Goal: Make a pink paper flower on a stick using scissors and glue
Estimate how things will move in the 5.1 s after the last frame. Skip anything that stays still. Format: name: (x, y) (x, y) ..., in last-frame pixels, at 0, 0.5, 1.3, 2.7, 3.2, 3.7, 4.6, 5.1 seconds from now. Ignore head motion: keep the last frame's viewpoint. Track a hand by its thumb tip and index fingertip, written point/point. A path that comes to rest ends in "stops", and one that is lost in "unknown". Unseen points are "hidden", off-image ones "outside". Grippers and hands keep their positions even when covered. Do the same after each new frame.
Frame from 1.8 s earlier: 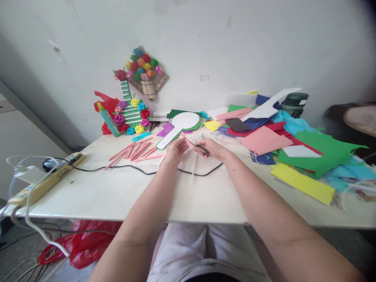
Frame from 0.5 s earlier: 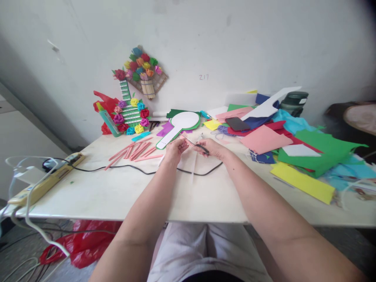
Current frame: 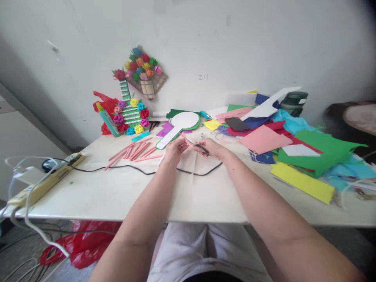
black-handled scissors: (199, 146) (198, 145) (198, 145) (198, 144) (199, 142) (214, 132) (223, 137) (230, 143)
right hand: (192, 149)/(197, 151) (192, 148)/(197, 150) (191, 149)/(196, 150) (192, 148)/(196, 149) (193, 145)/(197, 148) (212, 137)/(216, 136) (225, 140)/(224, 138) (206, 149)/(206, 141)

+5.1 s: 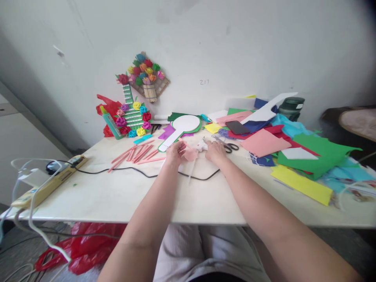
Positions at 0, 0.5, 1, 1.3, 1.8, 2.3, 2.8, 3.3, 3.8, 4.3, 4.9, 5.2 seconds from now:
white hot glue gun: (201, 146) (212, 134) (208, 139) (207, 142) stops
left hand: (182, 142)/(182, 142) (183, 143)/(183, 143) (184, 144)/(183, 144) (185, 145)/(184, 145) (185, 145)/(184, 146) stops
right hand: (207, 151)/(208, 144) (207, 142)/(210, 141) (205, 146)/(209, 150) (202, 148)/(207, 151) stops

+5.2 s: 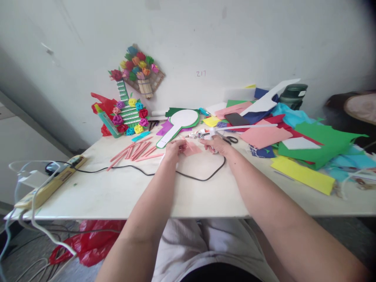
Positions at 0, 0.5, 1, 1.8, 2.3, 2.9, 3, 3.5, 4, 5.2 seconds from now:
left hand: (185, 141)/(184, 142) (183, 140)/(181, 141) (182, 140)/(180, 140) (181, 139)/(180, 140) (181, 139)/(180, 140) (179, 139)/(178, 140) (179, 139)/(178, 140) (177, 138)/(176, 140) (176, 136)/(175, 136) (177, 136)/(176, 135)

